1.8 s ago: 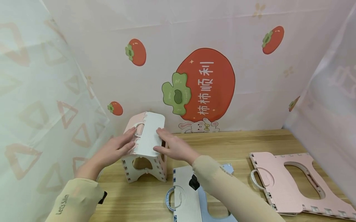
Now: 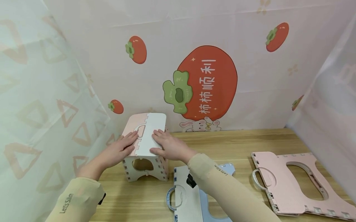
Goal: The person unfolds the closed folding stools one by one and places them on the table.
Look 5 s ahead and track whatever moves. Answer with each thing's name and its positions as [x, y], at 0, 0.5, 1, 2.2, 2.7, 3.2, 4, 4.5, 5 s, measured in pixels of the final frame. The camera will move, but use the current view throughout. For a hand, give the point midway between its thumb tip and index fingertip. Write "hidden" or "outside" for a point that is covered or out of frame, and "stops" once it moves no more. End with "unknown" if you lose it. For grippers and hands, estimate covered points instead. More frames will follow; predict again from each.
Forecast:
left hand: [134, 141] [135, 142] [150, 159] [145, 160] [139, 158] [136, 154] [134, 154] [132, 155] [127, 153]

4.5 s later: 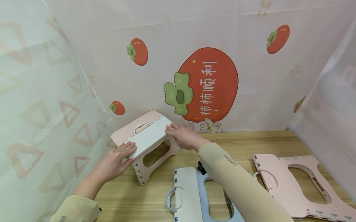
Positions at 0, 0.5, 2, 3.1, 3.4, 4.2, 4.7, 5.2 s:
left hand: [133, 156] [128, 153] [119, 145] [127, 146] [132, 142] [142, 141] [140, 140] [137, 139]
right hand: [166, 135] [165, 137] [161, 144] [159, 147] [159, 146] [159, 147] stops

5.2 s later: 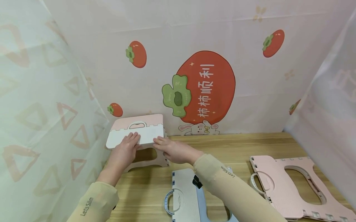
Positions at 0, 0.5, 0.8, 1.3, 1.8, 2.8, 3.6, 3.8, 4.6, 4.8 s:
pink and white folding stool: [138, 141] [136, 141] [135, 140] [133, 140] [131, 140] stops
left hand: [135, 141] [134, 141] [132, 140] [130, 140] [128, 140] [128, 143] [137, 158] [141, 163] [154, 178] [157, 181]
right hand: [155, 149] [153, 150] [154, 151] [163, 154] [174, 158] [197, 168] [202, 176] [204, 177] [205, 189] [205, 193]

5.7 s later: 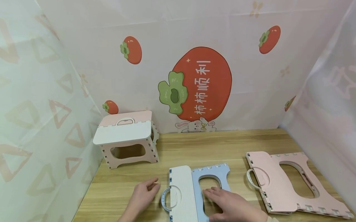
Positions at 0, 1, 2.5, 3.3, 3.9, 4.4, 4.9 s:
left hand: [156, 183] [158, 188] [163, 196] [163, 195] [161, 189] [160, 186] [159, 184]
right hand: [202, 206] [204, 217] outside outside outside outside outside

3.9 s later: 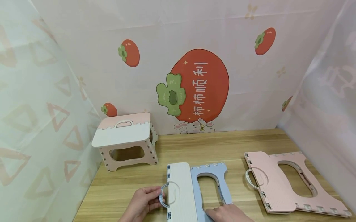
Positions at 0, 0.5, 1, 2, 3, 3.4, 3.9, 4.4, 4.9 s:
blue and white folding stool: [194, 194] [193, 193] [193, 192] [192, 191] [191, 190] [191, 189] [190, 189] [190, 186] [189, 184]
left hand: [160, 191] [160, 187] [158, 185] [157, 182] [156, 179] [156, 177] [157, 175] [158, 171] [158, 168]
right hand: outside outside outside outside [201, 221] stops

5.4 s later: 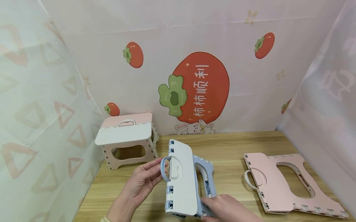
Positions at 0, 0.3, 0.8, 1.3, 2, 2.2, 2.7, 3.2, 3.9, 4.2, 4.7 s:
blue and white folding stool: [189, 181] [189, 180] [188, 179] [188, 178] [188, 177] [188, 177] [188, 176] [188, 175] stops
left hand: [160, 163] [160, 163] [160, 161] [161, 160] [162, 158] [162, 158] [163, 157] [164, 155] [164, 153] [165, 152] [168, 152]
right hand: [199, 216] [198, 215] [197, 215] [196, 214] [195, 213] [195, 212] [194, 211] stops

